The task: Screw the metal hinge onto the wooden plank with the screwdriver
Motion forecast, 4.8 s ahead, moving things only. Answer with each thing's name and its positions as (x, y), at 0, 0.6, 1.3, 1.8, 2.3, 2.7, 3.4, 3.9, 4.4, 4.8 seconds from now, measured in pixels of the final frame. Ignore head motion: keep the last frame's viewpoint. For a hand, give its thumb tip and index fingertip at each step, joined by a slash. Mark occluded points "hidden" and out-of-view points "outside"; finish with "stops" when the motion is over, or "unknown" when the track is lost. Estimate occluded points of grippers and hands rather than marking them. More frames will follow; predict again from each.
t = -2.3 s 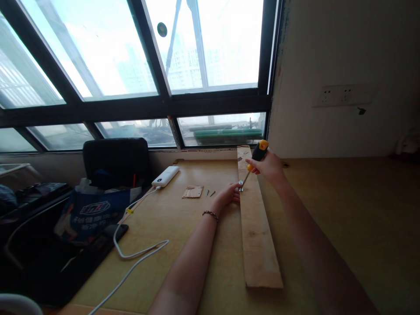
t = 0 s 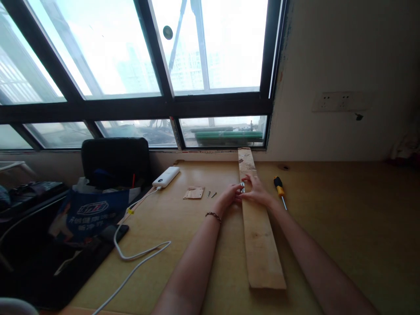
left hand: (244, 188)/(244, 188) (245, 188)/(245, 189) (244, 187)/(246, 188) (244, 187)/(245, 189) (243, 186)/(242, 184) (243, 186)/(243, 183) (242, 186)/(242, 183) (244, 185)/(242, 183) (243, 184)/(242, 181) (241, 182)/(240, 178)
right hand: (242, 193)/(246, 173) (243, 192)/(247, 175) (249, 187)/(249, 194) (248, 188)/(247, 193) stops

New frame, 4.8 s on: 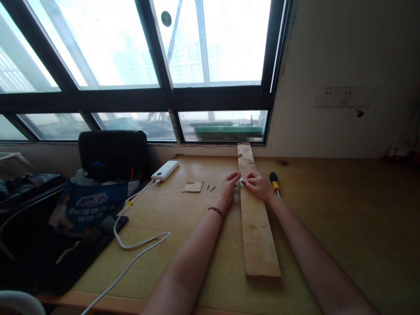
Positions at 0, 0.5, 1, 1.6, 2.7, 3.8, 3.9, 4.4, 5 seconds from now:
small dark screw: (238, 176) (233, 177) hidden hidden hidden hidden hidden hidden (225, 190)
small dark screw: hidden hidden hidden (241, 184) (240, 184) (224, 180) (225, 183) (222, 185) (226, 188)
left hand: (240, 176)/(238, 173) (234, 177)/(231, 177) (243, 187)/(242, 184) (244, 185)/(244, 183) (245, 185)/(244, 184) (228, 180)/(226, 186) (229, 186)/(227, 189) (227, 190)/(224, 189) (220, 196)/(223, 197)

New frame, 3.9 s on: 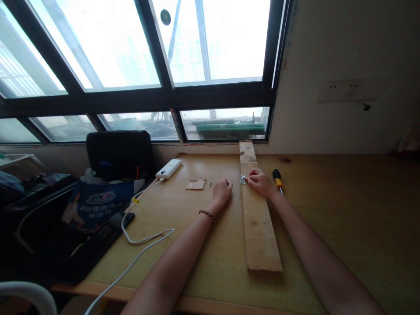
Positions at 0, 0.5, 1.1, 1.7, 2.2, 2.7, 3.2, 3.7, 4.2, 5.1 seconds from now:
small dark screw: (227, 180) (224, 182) (229, 185) (234, 188) hidden hidden hidden hidden hidden hidden
left hand: (231, 184)/(229, 186) (229, 187)/(226, 186) (223, 193)/(225, 194) (231, 193)/(233, 189) (233, 194)/(233, 189) (221, 188)/(220, 187) (216, 186)/(215, 186) (227, 187)/(231, 184) (235, 186)/(240, 183) (237, 187)/(240, 180)
right hand: (247, 179)/(248, 185) (247, 179)/(248, 184) (247, 179)/(247, 183) (247, 179)/(247, 183) (247, 179)/(247, 184) (247, 179)/(247, 184) (247, 179)/(247, 184) (247, 179)/(248, 184) (247, 179)/(247, 184) (248, 179)/(242, 176)

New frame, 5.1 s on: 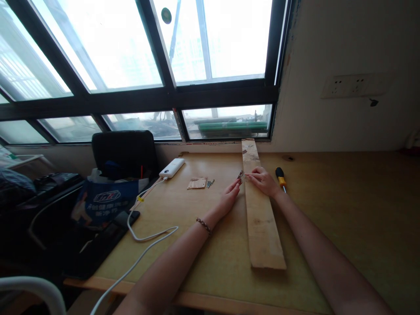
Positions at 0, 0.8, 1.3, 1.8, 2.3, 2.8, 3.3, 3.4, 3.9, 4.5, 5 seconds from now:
black and yellow screwdriver: (282, 180) (282, 180) (282, 180) (282, 180) (282, 180) (282, 180) (282, 181) (283, 181) (273, 170) (241, 180) (220, 181)
small metal hinge: (240, 176) (197, 178) (198, 180) stops
left hand: (240, 185)/(243, 179) (196, 179)/(195, 178) (198, 180)/(199, 180) (205, 180)/(201, 184) (201, 183)/(200, 181) (213, 180)/(215, 178) (237, 194)/(231, 198) (238, 196)/(238, 195) (234, 192)/(239, 178) (236, 192)/(231, 184) (224, 188)/(215, 192)
right hand: (251, 177)/(245, 174) (250, 177)/(246, 177) (250, 177)/(246, 176) (250, 178)/(246, 177) (250, 178)/(246, 176) (251, 176)/(248, 178) (285, 196)/(294, 201) (283, 197)/(290, 203) (285, 193)/(290, 202) (291, 185)/(286, 200) (286, 189)/(284, 201)

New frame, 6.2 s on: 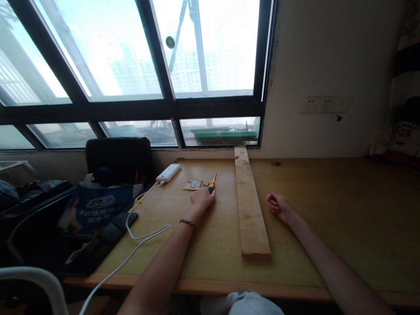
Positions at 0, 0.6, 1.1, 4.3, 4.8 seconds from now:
long wooden plank: (248, 198) (248, 198) (248, 198) (168, 191) (165, 193)
left hand: (214, 190)/(207, 194) (217, 190)/(209, 191) (216, 189)/(208, 191) (164, 183)/(162, 187) (216, 183)/(215, 186)
right hand: (269, 191)/(269, 200) (269, 191)/(271, 201) (268, 191)/(272, 202) (265, 193)/(259, 194) (267, 191)/(270, 196)

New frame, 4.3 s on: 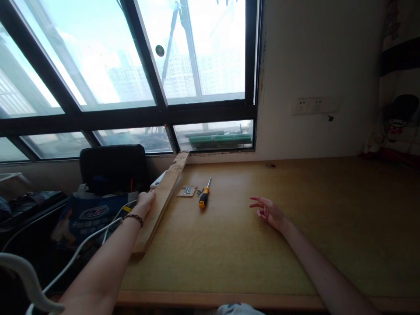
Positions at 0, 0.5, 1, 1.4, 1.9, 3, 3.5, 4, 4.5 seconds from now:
left hand: (158, 191)/(156, 195) (209, 189)/(208, 193) (247, 200)/(246, 191) (252, 203)/(255, 200) (251, 202)/(255, 206) stops
right hand: (258, 198)/(252, 199) (260, 196)/(263, 201) (241, 201)/(237, 191) (242, 205)/(236, 194) (240, 205)/(234, 196) stops

